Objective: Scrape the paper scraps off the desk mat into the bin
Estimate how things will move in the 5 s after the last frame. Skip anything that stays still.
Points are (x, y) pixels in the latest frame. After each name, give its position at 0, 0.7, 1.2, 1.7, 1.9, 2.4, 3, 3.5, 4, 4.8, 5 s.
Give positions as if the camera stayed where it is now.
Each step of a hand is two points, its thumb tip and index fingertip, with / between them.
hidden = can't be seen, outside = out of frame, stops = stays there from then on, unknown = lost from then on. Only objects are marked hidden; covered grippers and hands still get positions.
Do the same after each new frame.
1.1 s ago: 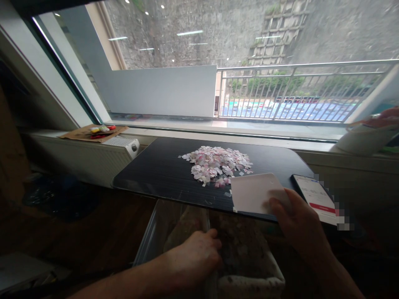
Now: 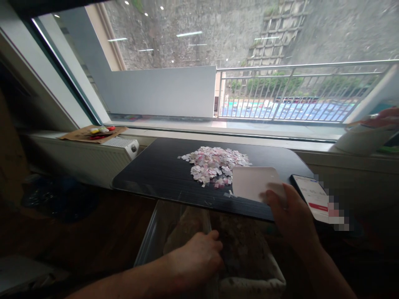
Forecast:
white plastic scraper: (257, 184) (249, 180) (247, 189) (251, 186) (263, 182) (254, 191) (250, 188) (242, 189) (246, 191) (261, 176) (259, 175)
divided plastic bin: (209, 248) (240, 255) (241, 255) (240, 256) (239, 256) (240, 256) (239, 256) (239, 256) (235, 257) (213, 250) (211, 245)
left hand: (210, 271)/(207, 275) outside outside outside outside outside (247, 298)/outside outside (234, 287)/(232, 290) (213, 280)/(208, 283) (214, 277)/(207, 280)
right hand: (268, 190)/(267, 186) (259, 187)/(258, 182) (260, 192)/(258, 188) (265, 192)/(264, 189) (276, 188)/(276, 185) (266, 195)/(266, 193) (263, 194)/(261, 191) (254, 193)/(253, 191) (260, 194)/(258, 191) (270, 181)/(271, 181) (268, 182)/(268, 181)

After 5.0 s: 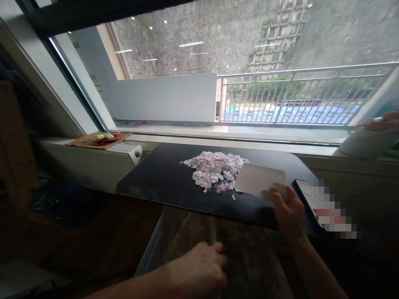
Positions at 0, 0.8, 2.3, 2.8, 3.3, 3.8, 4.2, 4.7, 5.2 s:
white plastic scraper: (261, 181) (253, 195) (265, 187) (263, 187) (261, 189) (263, 188) (250, 185) (251, 184) (237, 178)
divided plastic bin: (213, 254) (208, 257) (218, 260) stops
left hand: (217, 289)/(209, 292) (212, 285)/(206, 288) outside outside outside (220, 298)/outside (220, 298)/outside outside (220, 298)/(216, 298)
right hand: (270, 188)/(270, 188) (265, 196)/(263, 194) (275, 192)/(275, 192) (274, 193)/(274, 192) (273, 194)/(271, 192) (276, 196)/(276, 193) (264, 192)/(263, 185) (262, 189)/(260, 184) (249, 186)/(246, 180)

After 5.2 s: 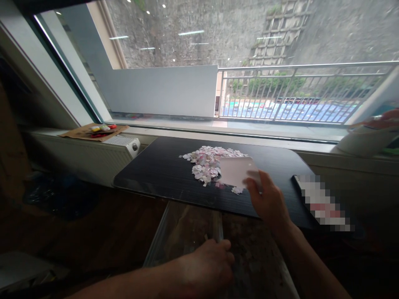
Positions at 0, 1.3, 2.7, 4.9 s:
white plastic scraper: (238, 172) (232, 174) (215, 180) (249, 190)
divided plastic bin: (219, 250) (238, 255) (230, 248) hidden
left hand: (218, 286)/(215, 287) outside (232, 294)/(230, 295) unknown
right hand: (249, 181)/(247, 175) (240, 181)/(238, 174) (227, 184)/(225, 181) (262, 196)/(260, 191)

